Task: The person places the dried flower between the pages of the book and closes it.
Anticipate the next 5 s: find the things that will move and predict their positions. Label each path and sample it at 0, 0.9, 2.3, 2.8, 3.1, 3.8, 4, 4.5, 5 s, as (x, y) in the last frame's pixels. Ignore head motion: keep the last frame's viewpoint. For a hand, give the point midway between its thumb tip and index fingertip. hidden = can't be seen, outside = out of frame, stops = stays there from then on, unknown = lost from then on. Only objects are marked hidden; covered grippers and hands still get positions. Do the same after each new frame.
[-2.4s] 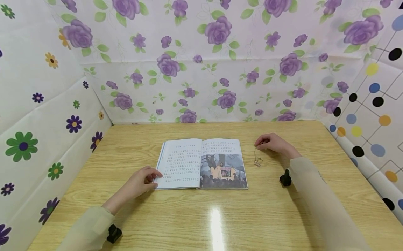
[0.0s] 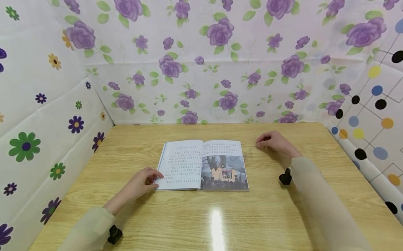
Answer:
thin dried flower sprig: (248, 153) (246, 139) (217, 155) (213, 158) (212, 160) (210, 161) stops
right hand: (253, 143) (252, 128) (221, 142) (217, 147) (216, 149) (212, 150) stops

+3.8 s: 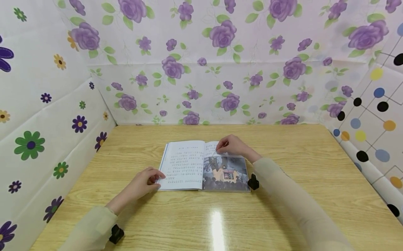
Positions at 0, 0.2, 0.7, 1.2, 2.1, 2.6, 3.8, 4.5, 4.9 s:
right hand: (214, 151) (214, 150) (213, 150) (214, 150) (224, 153) (232, 162) (242, 172) stops

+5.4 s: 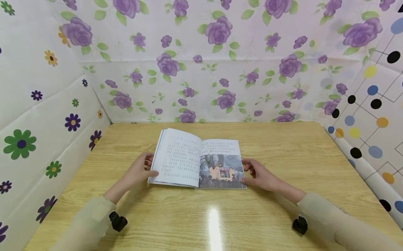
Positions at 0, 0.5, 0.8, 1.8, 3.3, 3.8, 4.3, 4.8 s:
illustrated book with white cover: (199, 162) (199, 161) (200, 160) (204, 159) (219, 161) (220, 164) stops
left hand: (156, 163) (158, 152) (162, 145) (183, 129) (222, 134) (233, 143) (234, 149) (234, 152)

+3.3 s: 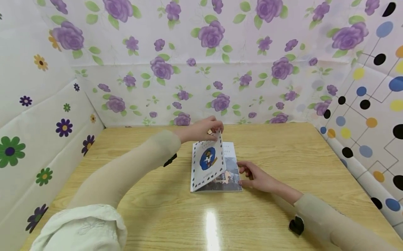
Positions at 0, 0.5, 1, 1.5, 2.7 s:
left hand: (217, 136) (228, 145) (229, 151) stops

